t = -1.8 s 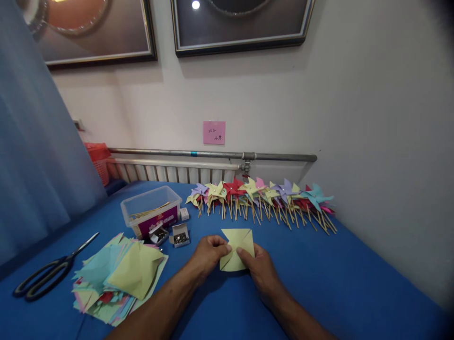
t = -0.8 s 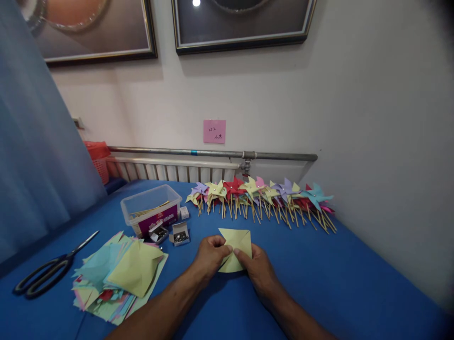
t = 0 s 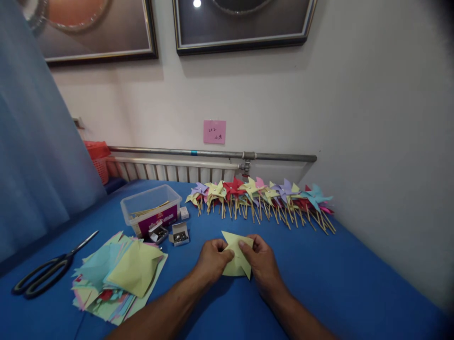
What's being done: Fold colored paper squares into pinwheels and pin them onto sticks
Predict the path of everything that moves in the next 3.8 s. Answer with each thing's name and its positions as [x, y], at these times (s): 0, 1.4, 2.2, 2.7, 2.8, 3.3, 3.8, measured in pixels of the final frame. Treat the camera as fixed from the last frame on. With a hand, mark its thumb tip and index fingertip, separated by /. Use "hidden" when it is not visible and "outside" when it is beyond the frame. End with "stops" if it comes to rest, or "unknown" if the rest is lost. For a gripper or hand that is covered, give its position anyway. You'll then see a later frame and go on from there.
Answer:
right hand: [239, 238]/[244, 243] [237, 242]/[240, 240] [236, 243]/[237, 243] [235, 243]/[239, 249] [235, 243]/[239, 249] stops

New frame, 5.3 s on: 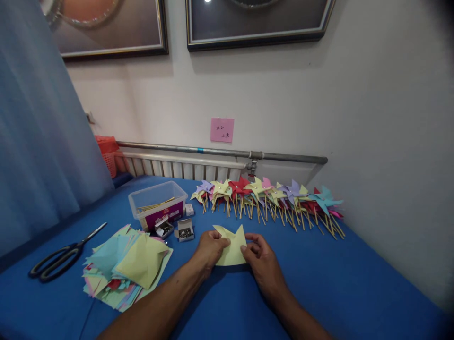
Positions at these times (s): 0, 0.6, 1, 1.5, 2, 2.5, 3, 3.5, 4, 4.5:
left hand: [232, 241]/[228, 240] [228, 239]/[223, 239] [231, 242]/[226, 242] [231, 241]/[225, 241] [234, 244]/[230, 244] [237, 247]/[229, 248] [238, 248]/[229, 249] [234, 244]/[230, 244] [228, 235]/[220, 237] [232, 239]/[227, 240]
right hand: [241, 243]/[242, 237] [242, 249]/[235, 248] [240, 246]/[237, 249] [243, 244]/[238, 244] [241, 245]/[242, 253] [241, 246]/[243, 255] [240, 248]/[242, 256] [239, 247]/[238, 242] [234, 265]/[231, 239] [232, 254]/[232, 254]

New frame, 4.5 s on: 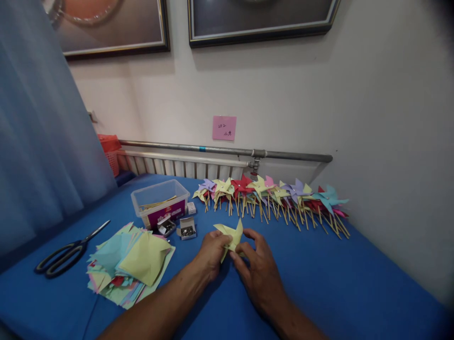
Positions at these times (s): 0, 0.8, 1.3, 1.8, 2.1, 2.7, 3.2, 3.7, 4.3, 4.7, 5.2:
pale yellow paper pinwheel: [231, 238] [236, 239] [237, 239] [238, 239] [237, 240] [241, 245] stops
left hand: [234, 237]/[229, 238] [238, 240]/[238, 239] [239, 242]/[239, 239] [239, 242]/[239, 241] [239, 240]/[238, 241] [241, 244]/[238, 245] [241, 244]/[236, 245] [241, 244]/[237, 244] [239, 244]/[234, 245] [240, 243]/[234, 244] [237, 233]/[231, 243]
right hand: [235, 252]/[234, 253] [241, 245]/[242, 255] [241, 244]/[242, 256] [239, 245]/[241, 257] [240, 242]/[243, 252] [239, 242]/[236, 241] [235, 246]/[235, 237] [237, 243]/[235, 239] [238, 244]/[235, 239] [238, 242]/[235, 237] [241, 243]/[237, 238]

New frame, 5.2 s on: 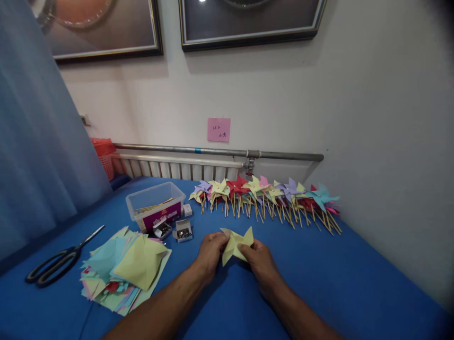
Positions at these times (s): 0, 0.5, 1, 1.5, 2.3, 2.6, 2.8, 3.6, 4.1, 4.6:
left hand: [231, 233]/[226, 243] [217, 227]/[217, 233] [184, 230]/[184, 234] [184, 231]/[186, 233] [187, 231]/[187, 231] [186, 230]/[189, 231] [188, 233]/[193, 233] [188, 233]/[190, 234] [185, 233]/[190, 234] [189, 226]/[189, 231]

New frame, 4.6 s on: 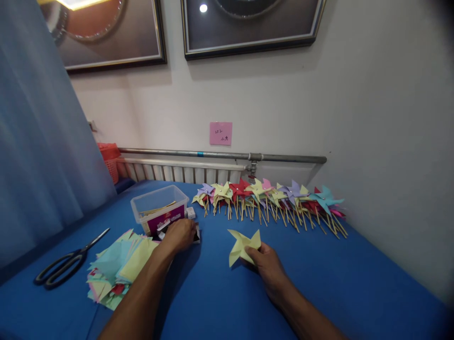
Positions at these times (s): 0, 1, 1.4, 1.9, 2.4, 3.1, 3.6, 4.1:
left hand: [193, 229]/[193, 234] [215, 250]/[218, 252] [217, 251]/[217, 252] [237, 247]/[237, 253] [240, 248]/[240, 251] [236, 246]/[236, 250] stops

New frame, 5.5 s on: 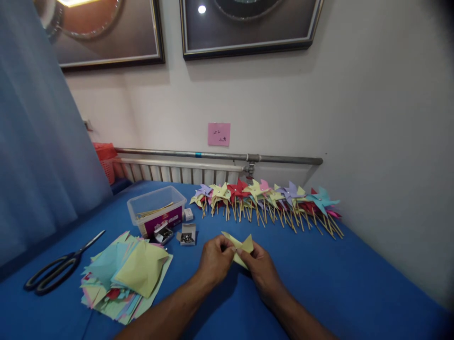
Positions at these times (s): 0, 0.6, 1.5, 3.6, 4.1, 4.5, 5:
left hand: [233, 248]/[232, 251] [238, 249]/[232, 248] [237, 248]/[233, 249] [175, 192]/[176, 195] unknown

